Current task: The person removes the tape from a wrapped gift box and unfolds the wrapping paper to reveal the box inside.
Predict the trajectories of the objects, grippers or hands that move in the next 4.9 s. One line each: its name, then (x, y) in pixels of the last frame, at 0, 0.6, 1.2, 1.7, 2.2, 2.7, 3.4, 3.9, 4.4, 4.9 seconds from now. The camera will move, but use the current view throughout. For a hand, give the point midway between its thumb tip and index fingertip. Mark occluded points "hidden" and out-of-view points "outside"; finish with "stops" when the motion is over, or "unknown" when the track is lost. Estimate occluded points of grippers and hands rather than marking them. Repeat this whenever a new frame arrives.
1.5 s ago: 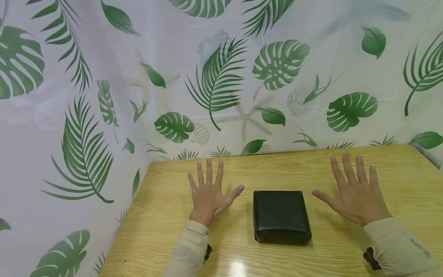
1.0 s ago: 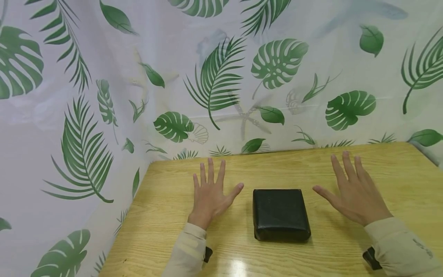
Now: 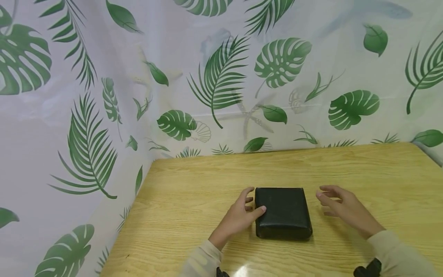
black paper-wrapped gift box: (283, 212) (283, 212) (284, 211) (287, 208) (287, 203) (285, 198) stops
left hand: (263, 191) (266, 192) (266, 190) (270, 189) (274, 191) (277, 184) (273, 185) (275, 185) (275, 183) (268, 187)
right hand: (317, 185) (305, 197) (301, 196) (308, 190) (312, 192) (307, 188) (300, 189) (297, 192) (304, 189) (308, 187)

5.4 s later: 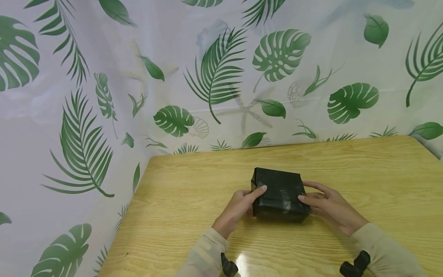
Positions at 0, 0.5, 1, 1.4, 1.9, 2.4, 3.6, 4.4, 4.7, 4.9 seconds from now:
left hand: (265, 186) (266, 188) (264, 187) (270, 182) (290, 197) (290, 198) (291, 196) stops

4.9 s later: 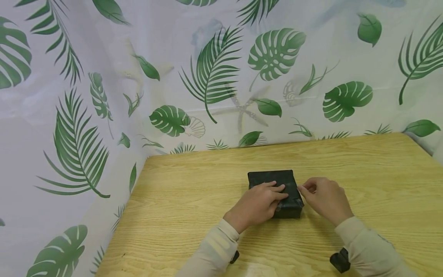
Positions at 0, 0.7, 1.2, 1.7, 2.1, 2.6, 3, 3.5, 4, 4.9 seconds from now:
right hand: (300, 185) (305, 186) (310, 187) (308, 180) (290, 184) (286, 193) stops

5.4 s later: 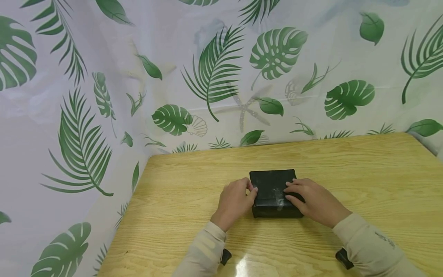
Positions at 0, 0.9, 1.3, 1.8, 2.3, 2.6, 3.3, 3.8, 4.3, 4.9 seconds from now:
left hand: (259, 187) (255, 186) (251, 185) (258, 188) (256, 186) (254, 187) (248, 188) (244, 190) (250, 184) (276, 197)

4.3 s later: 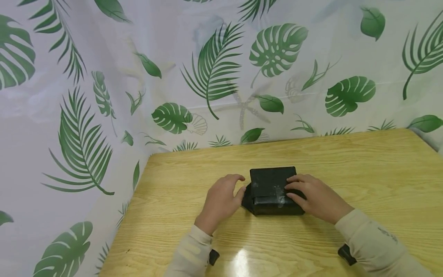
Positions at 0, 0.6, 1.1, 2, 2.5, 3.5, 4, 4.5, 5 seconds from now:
left hand: (251, 182) (277, 195) stops
right hand: (288, 189) (285, 192) (280, 199) (281, 201) (280, 199) (280, 199) (283, 198) (282, 196) (281, 190)

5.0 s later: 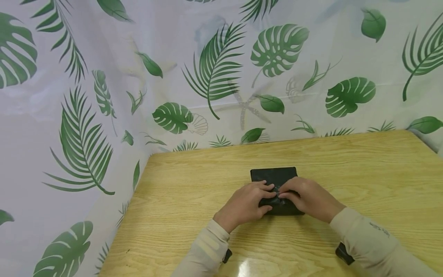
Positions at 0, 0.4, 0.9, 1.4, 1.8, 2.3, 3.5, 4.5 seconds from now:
right hand: (282, 191) (282, 187) (283, 190) (284, 190) (284, 191) (288, 193) (283, 212) (294, 196)

